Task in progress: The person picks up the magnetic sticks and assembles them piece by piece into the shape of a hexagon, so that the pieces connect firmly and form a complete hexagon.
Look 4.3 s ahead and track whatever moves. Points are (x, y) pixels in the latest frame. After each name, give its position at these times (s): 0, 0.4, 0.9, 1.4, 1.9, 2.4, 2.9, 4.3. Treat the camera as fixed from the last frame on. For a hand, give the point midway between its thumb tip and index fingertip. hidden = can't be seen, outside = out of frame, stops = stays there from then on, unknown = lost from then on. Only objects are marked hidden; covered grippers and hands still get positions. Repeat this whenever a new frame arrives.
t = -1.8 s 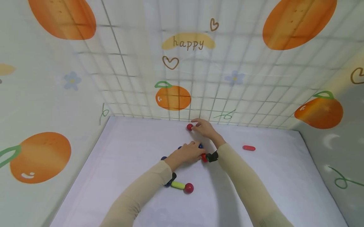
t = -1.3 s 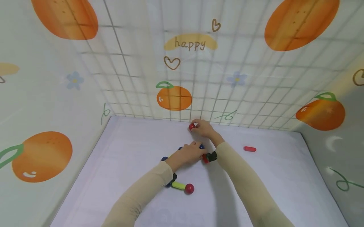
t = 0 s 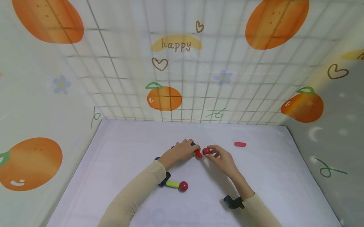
red magnetic ball: (206, 151) (206, 159) (204, 160) stops
right hand: (205, 151) (205, 159) (202, 160) (203, 160) (208, 158) (222, 153) (238, 142) (237, 146)

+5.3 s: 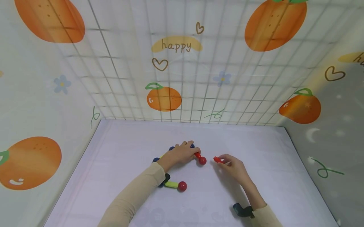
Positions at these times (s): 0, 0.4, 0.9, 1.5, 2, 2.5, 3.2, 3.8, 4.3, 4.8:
red magnetic stick: (219, 161) (212, 167) (207, 171) (206, 171) (206, 172) (205, 172) (204, 172) (203, 173) (200, 173) (200, 172)
multicolored magnetic stick and ball assembly: (172, 149) (172, 149) (172, 149) (172, 149) (172, 149) (173, 150) (173, 150) (173, 150) (175, 150) (179, 148)
left hand: (196, 156) (196, 156) (196, 156) (193, 154) (177, 172) (175, 186) (175, 184) (176, 185) (175, 185) (176, 179)
right hand: (217, 161) (210, 167) (205, 171) (204, 171) (204, 172) (202, 172) (205, 165) (201, 171) stops

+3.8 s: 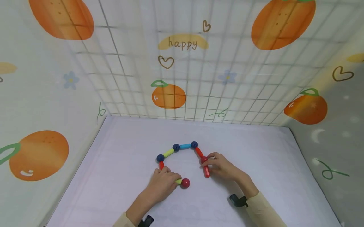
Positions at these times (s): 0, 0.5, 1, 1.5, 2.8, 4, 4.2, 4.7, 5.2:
red magnetic ball: (204, 160) (206, 162) (209, 163) (209, 163) (210, 171) (209, 176) (208, 179) (208, 180) (203, 180)
red magnetic stick: (206, 171) (204, 171) (203, 170) (201, 168) (200, 173) (199, 176) (197, 178) (197, 179) (193, 178)
multicolored magnetic stick and ball assembly: (176, 148) (178, 148) (182, 145) (183, 145) (191, 144) (194, 144) (197, 143) (199, 143) (200, 144)
left hand: (179, 182) (178, 181) (179, 176) (180, 174) (184, 173) (174, 151) (177, 149) (174, 157) (173, 160)
right hand: (204, 169) (202, 170) (203, 169) (200, 168) (201, 174) (206, 156) (205, 158) stops

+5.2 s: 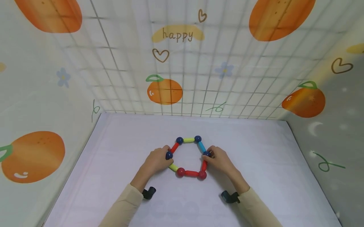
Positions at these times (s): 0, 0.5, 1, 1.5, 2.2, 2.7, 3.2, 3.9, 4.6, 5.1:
red magnetic stick: (192, 173) (191, 175) (191, 176) (192, 172) (188, 176) (188, 175) (188, 174) (188, 175) (186, 175) (185, 177)
left hand: (170, 156) (170, 157) (171, 166) (171, 164) (169, 164) (170, 162) (173, 166) (177, 172) (175, 175) (167, 154)

